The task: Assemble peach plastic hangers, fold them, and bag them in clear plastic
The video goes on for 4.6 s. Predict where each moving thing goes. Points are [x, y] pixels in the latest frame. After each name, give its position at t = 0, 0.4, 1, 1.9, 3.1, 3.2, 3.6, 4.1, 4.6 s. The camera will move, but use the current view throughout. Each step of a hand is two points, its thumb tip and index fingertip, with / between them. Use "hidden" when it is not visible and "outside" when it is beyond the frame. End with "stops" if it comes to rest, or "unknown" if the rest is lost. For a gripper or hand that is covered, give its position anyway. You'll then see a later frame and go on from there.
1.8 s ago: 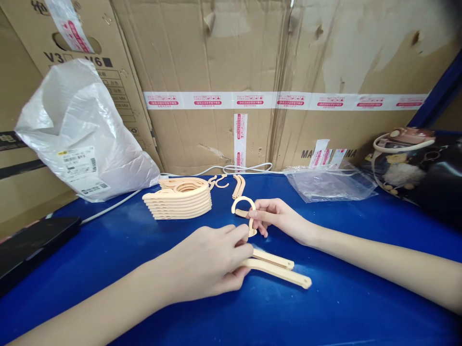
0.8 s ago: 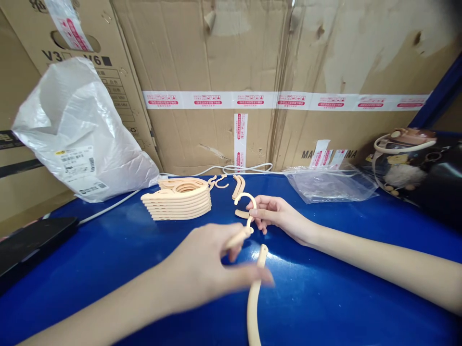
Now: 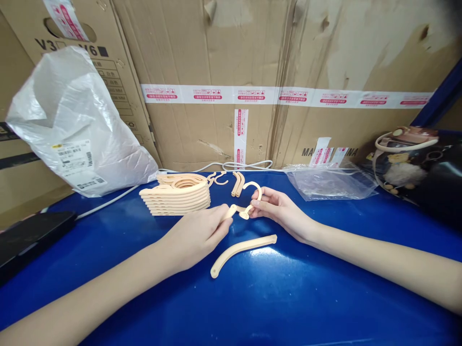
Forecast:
peach plastic hanger hook: [258, 192] [259, 191] [255, 196] [260, 193] [238, 197] [239, 197] [241, 201] stops
peach curved hanger arm: [228, 214] [234, 221] [219, 224] [214, 227] [209, 250] [206, 251] [204, 256] stops
peach curved hanger arm: [242, 246] [242, 246] [242, 246] [242, 246] [257, 224] [255, 229] stops
left hand: [232, 218]/[221, 232] [238, 225]/[232, 237] [239, 228]/[235, 236] [237, 229]/[235, 230] [241, 213]/[246, 225] [241, 212]/[248, 220] [247, 221]/[252, 223] stops
right hand: [251, 201]/[254, 200] [253, 200]/[252, 189] [251, 206]/[247, 195] [253, 204]/[251, 185] [259, 232]/[258, 229] [258, 234]/[260, 235] stops

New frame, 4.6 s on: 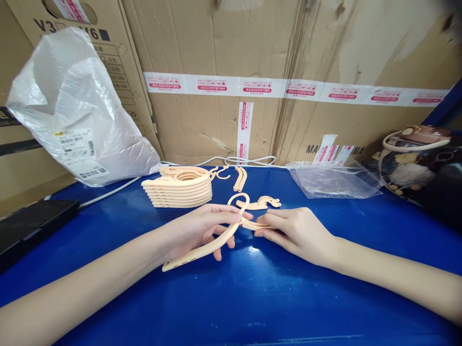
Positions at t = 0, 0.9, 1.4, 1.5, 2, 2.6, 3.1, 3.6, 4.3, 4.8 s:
peach plastic hanger hook: [245, 198] [244, 193] [248, 200] [247, 197] [249, 192] [252, 202] [259, 232] [270, 185] [264, 202] [265, 206]
peach curved hanger arm: [204, 250] [204, 248] [203, 252] [204, 251] [208, 250] [205, 230] [208, 236] [258, 232] [262, 229] [260, 224]
peach curved hanger arm: [260, 226] [258, 232] [257, 234] [257, 233] [257, 232] [271, 218] [270, 207] [278, 184] [263, 195] [262, 201]
small peach hanger end piece: [254, 206] [254, 206] [254, 206] [254, 206] [254, 206] [254, 206] [254, 206] [254, 206] [244, 208] [239, 213]
left hand: [248, 216]/[253, 218] [246, 218]/[253, 218] [246, 222]/[255, 225] [246, 222]/[256, 224] [248, 220]/[252, 224] [249, 234]/[230, 243] [256, 249]/[241, 251] [252, 241]/[257, 234] [245, 238]/[250, 220] [239, 221]/[244, 217]
right hand: [259, 232]/[261, 232] [259, 237]/[263, 242] [258, 241]/[261, 239] [259, 241]/[263, 241] [258, 237]/[264, 242] [260, 232]/[269, 210] [267, 221]/[257, 218] [282, 197]/[274, 196] [279, 202]/[271, 206] [262, 234]/[264, 227]

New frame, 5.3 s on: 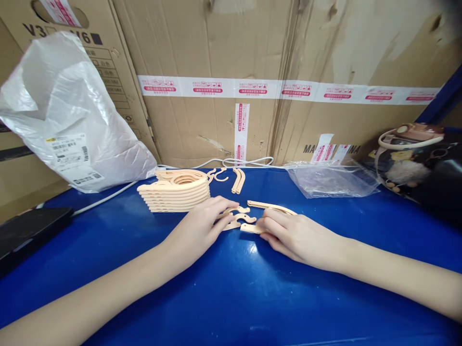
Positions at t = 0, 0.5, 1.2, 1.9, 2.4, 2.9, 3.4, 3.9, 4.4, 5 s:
peach plastic hanger hook: [265, 208] [267, 209] [267, 206] [265, 207] [264, 210] [264, 210] [264, 212] [264, 212] [262, 214] [256, 214]
peach curved hanger arm: [254, 229] [256, 238] [259, 234] [258, 236] [259, 236] [260, 236] [260, 240] [261, 241] [257, 250] [262, 238]
peach curved hanger arm: [272, 207] [272, 200] [272, 196] [270, 197] [269, 202] [269, 203] [269, 204] [269, 204] [266, 203] [257, 203]
small peach hanger end piece: [235, 210] [229, 201] [240, 230] [239, 234] [241, 236] [240, 240] [239, 242] [240, 243] [238, 253] [232, 250]
left hand: [234, 214]/[241, 210] [231, 206]/[231, 210] [241, 233]/[236, 244] [245, 242]/[238, 235] [245, 242]/[235, 230] [248, 241]/[230, 240] [249, 242]/[230, 245] [250, 242]/[231, 246] [251, 255]/[235, 257] [244, 249]/[229, 256]
right hand: [263, 235]/[262, 235] [265, 240]/[263, 239] [263, 240]/[260, 235] [261, 242]/[254, 236] [261, 242]/[253, 237] [261, 242]/[254, 239] [261, 245]/[254, 243] [262, 245]/[253, 242] [261, 255]/[253, 246] [277, 222]/[273, 224]

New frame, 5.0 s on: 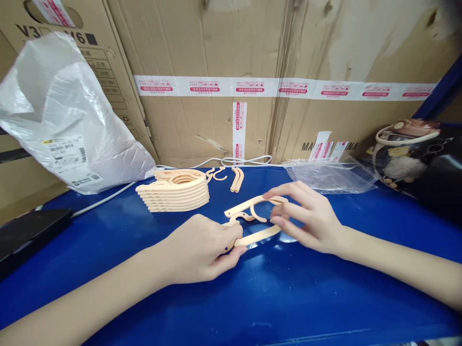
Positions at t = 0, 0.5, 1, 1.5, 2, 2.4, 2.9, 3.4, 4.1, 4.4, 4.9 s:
peach plastic hanger hook: [253, 211] [251, 214] [252, 203] [254, 200] [254, 199] [251, 220] [247, 239] [263, 255] [246, 235] [233, 226] [230, 229]
peach curved hanger arm: [260, 235] [264, 250] [254, 262] [254, 262] [253, 250] [258, 249] [261, 268] [270, 300] [223, 259] [225, 217] [224, 213]
peach curved hanger arm: [255, 201] [251, 203] [257, 197] [260, 192] [261, 191] [254, 211] [264, 233] [278, 260] [254, 254] [236, 235] [236, 239]
small peach hanger end piece: [229, 247] [234, 243] [239, 240] [247, 244] [252, 235] [244, 237] [252, 259] [255, 252] [246, 226] [239, 214] [236, 212]
small peach hanger end piece: [237, 216] [237, 216] [237, 216] [237, 216] [237, 216] [237, 216] [237, 216] [235, 215] [280, 193] [258, 220] [258, 213]
left hand: [242, 246]/[228, 254] [243, 267]/[229, 263] [249, 247]/[251, 224] [220, 239]/[260, 246] [244, 260]/[257, 247] [238, 242]/[255, 238] [240, 264]/[244, 266] [237, 263]/[260, 273] [244, 233]/[245, 227] [224, 218]/[234, 220] [222, 219]/[236, 218]
right hand: [274, 219]/[271, 221] [267, 212]/[257, 215] [269, 213]/[259, 213] [266, 210]/[260, 208] [270, 208]/[267, 213] [271, 226]/[270, 233] [265, 222]/[260, 223] [256, 211]/[256, 215] [278, 182]/[269, 185] [260, 219]/[259, 225] [263, 215]/[248, 212]

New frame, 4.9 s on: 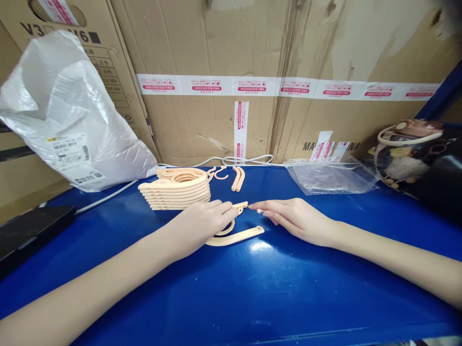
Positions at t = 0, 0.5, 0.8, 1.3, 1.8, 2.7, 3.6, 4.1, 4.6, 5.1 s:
peach plastic hanger hook: [232, 227] hidden hidden hidden hidden hidden [237, 216] [241, 216] [240, 217] [250, 222]
peach curved hanger arm: [225, 211] [236, 207] [236, 204] [236, 203] [241, 206] [243, 207] [232, 202] [230, 202] [230, 203] [229, 220]
peach curved hanger arm: [237, 237] [238, 237] [246, 230] [248, 225] [249, 227] [249, 231] [246, 251] [253, 260] [247, 266] [256, 241]
small peach hanger end piece: [259, 211] [262, 209] [262, 214] [268, 217] [266, 220] [266, 227] [269, 232] [260, 248] [254, 257] [247, 248]
left hand: [224, 218]/[237, 216] [250, 245]/[248, 236] [250, 233]/[247, 238] [248, 231]/[252, 232] [248, 235]/[257, 231] [249, 237]/[252, 239] [238, 223]/[245, 217] [244, 223]/[244, 215] [243, 224]/[242, 216] [242, 224]/[249, 222]
right hand: [264, 214]/[249, 210] [263, 211]/[268, 221] [262, 216]/[273, 227] [260, 222]/[269, 233] [263, 227]/[270, 230] [263, 228]/[271, 228] [279, 240]/[262, 241] [277, 240]/[256, 255] [273, 282]/[256, 270] [277, 222]/[256, 228]

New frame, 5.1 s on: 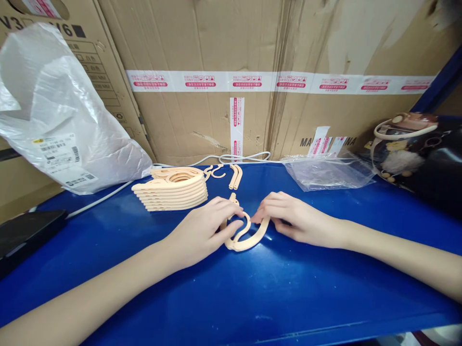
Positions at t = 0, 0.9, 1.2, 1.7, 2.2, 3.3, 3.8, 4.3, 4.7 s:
peach plastic hanger hook: [248, 221] [247, 230] [246, 229] [241, 210] [239, 210] [221, 189] [166, 171] [172, 173] [172, 174]
peach curved hanger arm: [226, 219] [252, 214] [252, 214] [251, 197] [253, 195] [241, 170] [175, 162] [178, 165] [179, 166]
peach curved hanger arm: [254, 239] [254, 247] [254, 245] [250, 231] [251, 232] [235, 209] [175, 175] [179, 179] [179, 180]
small peach hanger end piece: [234, 203] [240, 218] [239, 219] [235, 205] hidden hidden hidden hidden hidden
small peach hanger end piece: [245, 248] [234, 235] [232, 235] [231, 222] [231, 222] [209, 201] hidden hidden hidden
left hand: [239, 223]/[246, 221] [241, 248]/[251, 210] [246, 257]/[249, 214] [247, 240]/[246, 199] [248, 247]/[246, 193] [228, 211]/[231, 168] [165, 176]/[168, 152] [171, 178]/[176, 155] [172, 178]/[175, 156]
right hand: [275, 220]/[254, 226] [261, 235]/[251, 226] [262, 230]/[251, 225] [262, 204]/[266, 213] [263, 207]/[269, 217] [274, 186]/[264, 205] [263, 221]/[251, 205] stops

